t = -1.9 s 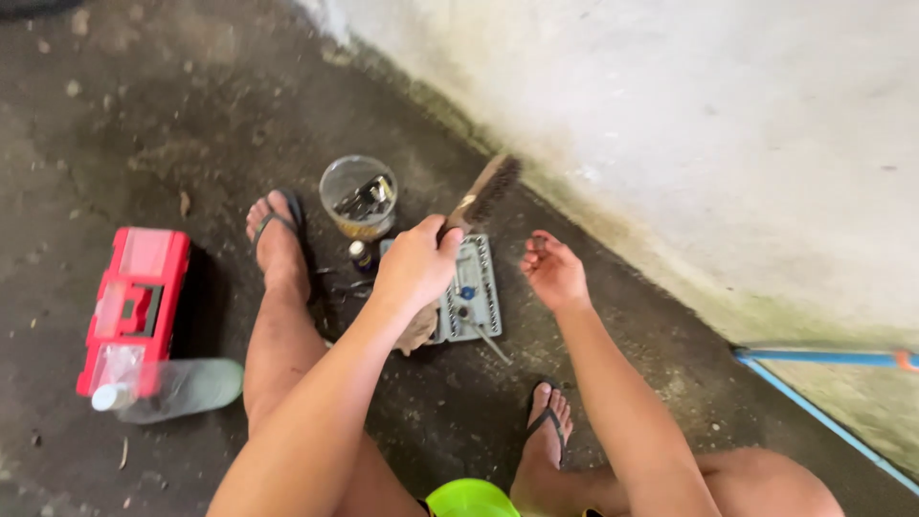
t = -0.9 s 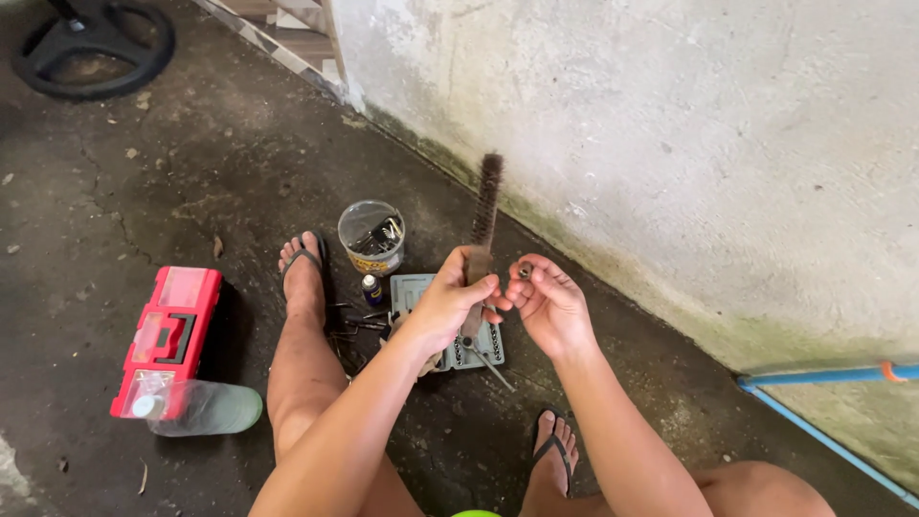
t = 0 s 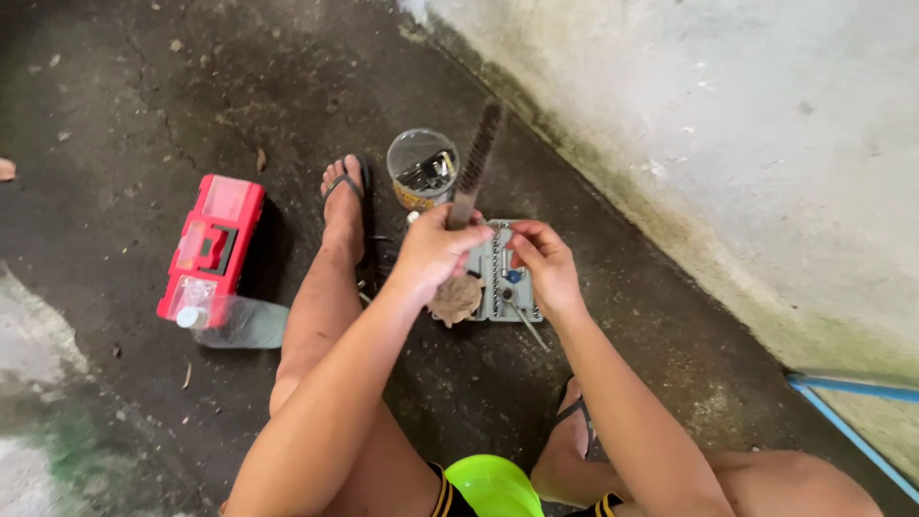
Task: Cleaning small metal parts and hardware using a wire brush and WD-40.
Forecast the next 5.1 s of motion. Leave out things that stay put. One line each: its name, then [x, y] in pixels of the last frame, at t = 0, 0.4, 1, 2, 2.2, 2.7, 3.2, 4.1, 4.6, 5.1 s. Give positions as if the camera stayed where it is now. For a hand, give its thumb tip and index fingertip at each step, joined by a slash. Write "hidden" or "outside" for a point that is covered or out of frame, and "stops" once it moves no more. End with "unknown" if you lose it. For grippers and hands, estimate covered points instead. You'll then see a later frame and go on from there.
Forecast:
wooden wire brush: [467, 190] [409, 164] [410, 169] [441, 178] [456, 177] [484, 183] [524, 180] [616, 218] [625, 224] [633, 232]
small rusty sleeve nut: [497, 231] [474, 221] [440, 206] hidden hidden [501, 230] [545, 225] [619, 264] [617, 270] [622, 281]
long silver bolt: hidden hidden hidden hidden hidden hidden [595, 215] [640, 269] [650, 279] [646, 289]
dirty brown rag: [455, 297] [445, 285] [481, 251] [466, 294] stops
left hand: [489, 230]/[478, 223] [432, 209]/[426, 205] [435, 208]/[427, 205] [459, 221]/[451, 212] [470, 227]/[465, 217] [492, 230]/[491, 225] [530, 211]/[535, 220] [608, 245]/[609, 252] [609, 248]/[615, 257] [612, 258]/[620, 275]
right hand: [517, 242]/[513, 232] [448, 319]/[454, 308] [508, 255]/[509, 256] [514, 247]/[526, 250] [518, 242]/[525, 247] [511, 236]/[520, 240] [606, 227]/[597, 218] [653, 277]/[649, 270] [660, 287]/[658, 282] [659, 293]/[652, 294]

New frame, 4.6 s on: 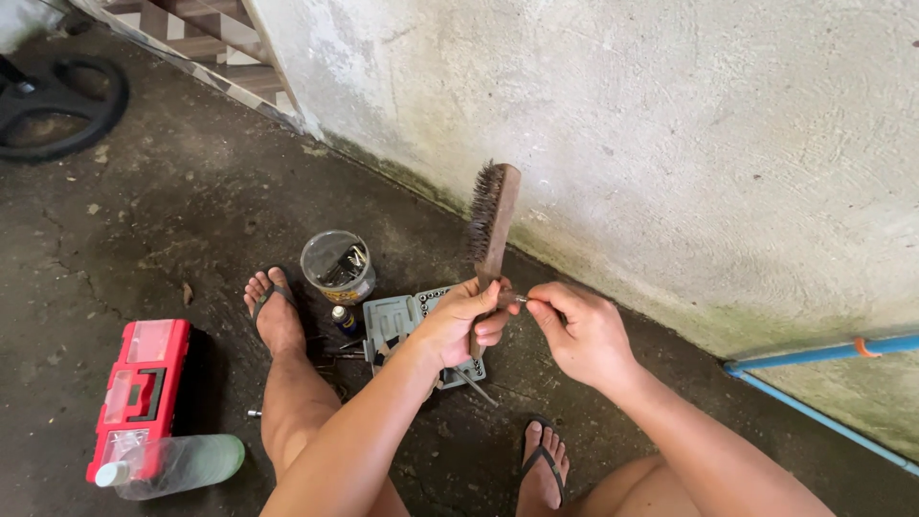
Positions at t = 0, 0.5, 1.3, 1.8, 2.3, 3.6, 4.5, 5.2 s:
wooden wire brush: [490, 258] [495, 263] [490, 266] [491, 263] [488, 269] [401, 337] [389, 346] [389, 346]
small rusty sleeve nut: [507, 299] [512, 307] [515, 306] [516, 305] [515, 306] [500, 309] [459, 306] [452, 286]
long silver bolt: [523, 299] [525, 308] [526, 308] [527, 305] [526, 306] [512, 315] [457, 319] [459, 311]
left hand: [492, 282]/[504, 288] [495, 290]/[511, 303] [501, 295]/[512, 299] [504, 292]/[511, 298] [500, 295]/[507, 301] [407, 363]/[394, 350] [456, 332]/[456, 318] [456, 308]/[465, 306]
right hand: [531, 303]/[531, 300] [534, 308]/[531, 311] [537, 310]/[535, 313] [535, 310]/[535, 315] [536, 307]/[535, 308] [522, 316]/[512, 317] [456, 326]/[451, 323] [470, 398]/[476, 376]

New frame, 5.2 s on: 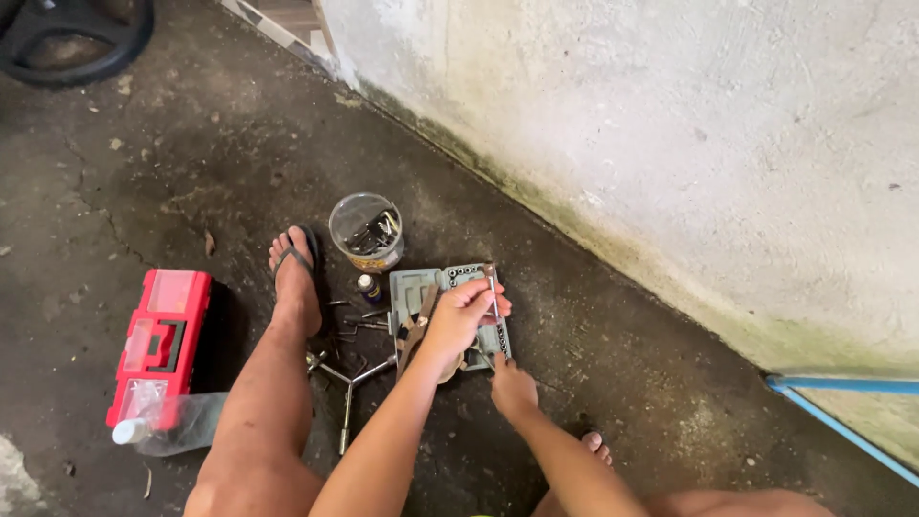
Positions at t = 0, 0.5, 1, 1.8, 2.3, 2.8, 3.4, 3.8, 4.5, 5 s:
small rusty sleeve nut: [490, 270] [515, 289] [539, 295] hidden hidden hidden hidden hidden hidden hidden
long silver bolt: [494, 297] [518, 292] [536, 301] [518, 349] [520, 349] [526, 351] [529, 352] [531, 352] [519, 327] [524, 307]
chrome ratchet wrench: [491, 365] [501, 365] [554, 340] [571, 345] [564, 360] [554, 362] [545, 365] [553, 362] [567, 360] [575, 364]
left hand: [491, 294]/[501, 292] [511, 297]/[517, 290] [531, 304]/[537, 299] [522, 348]/[525, 344] [523, 340]/[525, 340] [532, 348]/[529, 344] [530, 349]/[532, 344] [533, 348]/[532, 347] [529, 328]/[530, 335] [528, 305]/[541, 311]
right hand: [489, 382]/[498, 361] [504, 375]/[513, 359] [556, 349]/[559, 347] [569, 353]/[568, 359] [563, 366]/[561, 372] [549, 367]/[554, 368] [547, 369]/[552, 371] [549, 366]/[554, 368] [569, 361]/[555, 367] [578, 364]/[564, 368]

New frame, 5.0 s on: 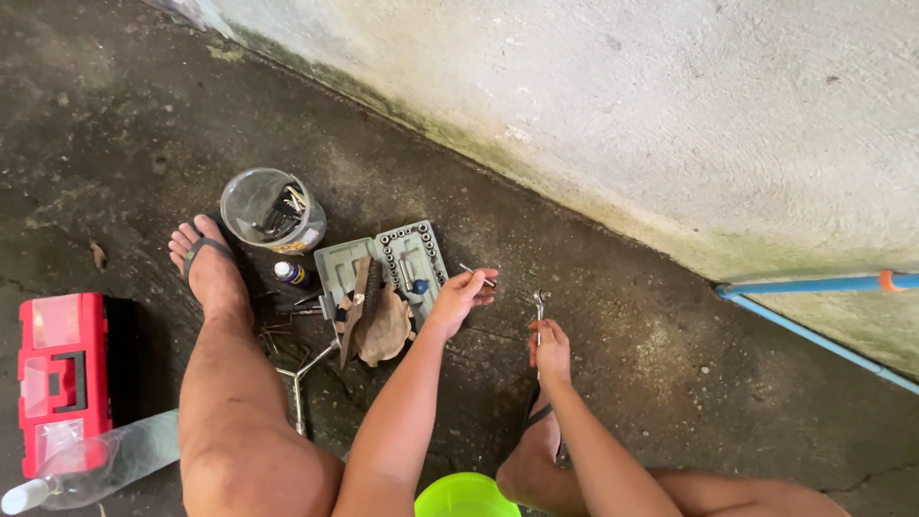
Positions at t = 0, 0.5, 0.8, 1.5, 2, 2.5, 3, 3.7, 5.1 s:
small rusty sleeve nut: hidden hidden hidden [487, 322] [486, 321] [488, 305] [490, 283] [392, 322] [435, 283]
long silver bolt: [477, 274] [483, 285] [481, 312] hidden hidden hidden [465, 266] [378, 294] [451, 297]
chrome ratchet wrench: [540, 320] [527, 310] [514, 320] [503, 330] [503, 333] [524, 333] [488, 344] [447, 329] [435, 367]
left hand: [480, 273]/[495, 275] [492, 288]/[490, 284] [489, 313]/[486, 310] [487, 319]/[482, 318] [485, 321]/[484, 317] [483, 298]/[481, 298] [473, 272]/[488, 270] [387, 302]/[387, 307] [376, 338]/[360, 328]
right hand: [543, 321]/[529, 328] [523, 318]/[518, 321] [515, 328]/[519, 321] [502, 337]/[509, 337] [504, 337]/[510, 336] [523, 335]/[525, 340] [487, 351]/[495, 352] [448, 335]/[451, 332] [462, 308]/[446, 297]

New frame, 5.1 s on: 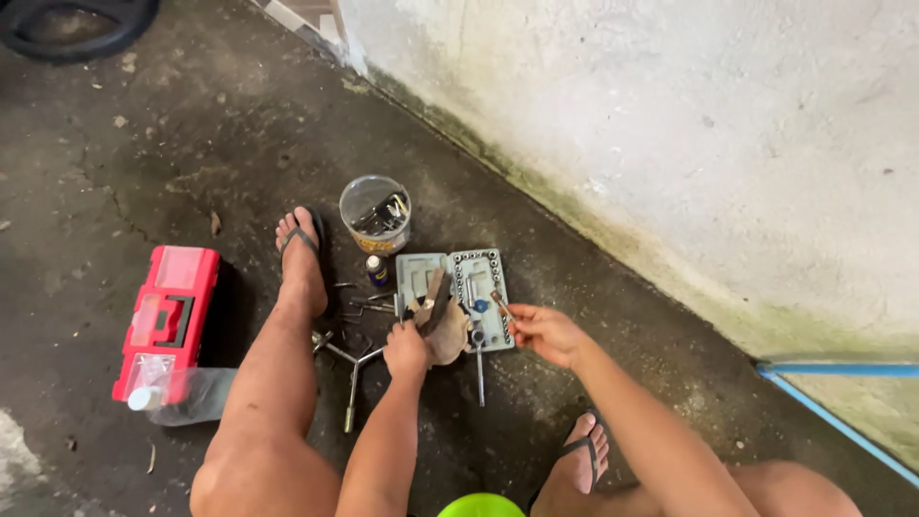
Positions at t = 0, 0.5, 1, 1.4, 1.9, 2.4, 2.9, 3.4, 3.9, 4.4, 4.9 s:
small rusty sleeve nut: [495, 296] [491, 280] [487, 271] [490, 247] [573, 200] [605, 229] [585, 197] [596, 219] [617, 233] stops
long silver bolt: [507, 312] [498, 307] [494, 292] [494, 262] [568, 233] [602, 248] [571, 214] [587, 237] [607, 250] stops
WD-40 spray can: [376, 271] [376, 271] [376, 271] [386, 258] [561, 316] [634, 312] [656, 280] [665, 275] [650, 262] stops
left hand: [425, 340]/[413, 327] [422, 331]/[412, 323] [392, 269]/[360, 252] [398, 266]/[379, 245] [551, 329]/[559, 276] [635, 325]/[618, 290] [574, 237]/[575, 243] [581, 252]/[592, 263] [600, 264]/[599, 281] stops
right hand: [516, 323]/[501, 312] [502, 309]/[489, 304] [500, 292]/[490, 292] [499, 267]/[488, 270] [574, 231]/[551, 229] [666, 246]/[609, 235] [626, 281]/[651, 215] [635, 275]/[650, 213] [624, 273]/[633, 224] stops

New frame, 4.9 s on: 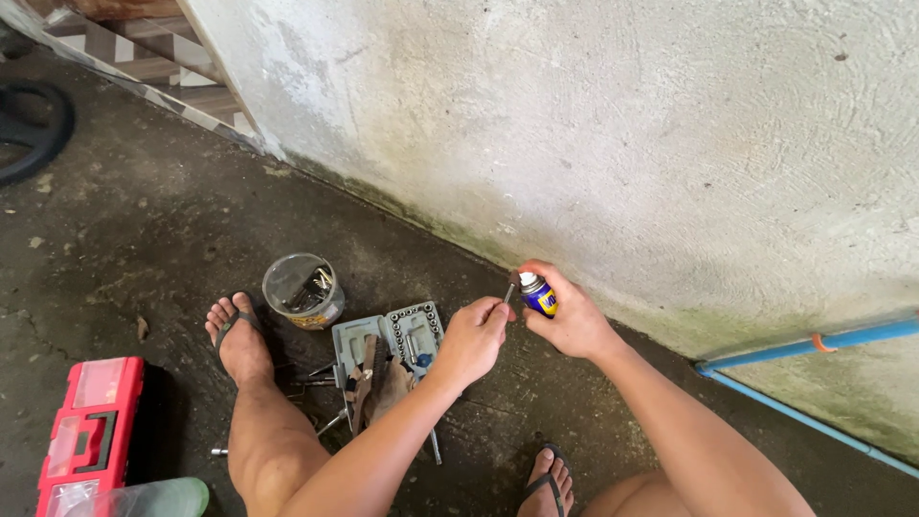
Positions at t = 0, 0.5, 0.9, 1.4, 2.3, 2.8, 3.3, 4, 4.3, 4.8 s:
left hand: [503, 307]/[508, 322] [503, 309]/[509, 322] [505, 309]/[509, 320] [513, 311]/[523, 321] [516, 310]/[528, 320] [521, 313]/[524, 310] [518, 316]/[514, 308] [515, 310]/[525, 318] [515, 307]/[529, 320] [510, 304]/[523, 317]
right hand: [528, 315]/[524, 268] [528, 317]/[525, 270] [529, 320]/[526, 270] [534, 316]/[529, 269] [533, 316]/[531, 271] [541, 314]/[536, 269] [544, 319]/[536, 274] [545, 315]/[537, 272] [544, 315]/[538, 269] [542, 317]/[549, 261]

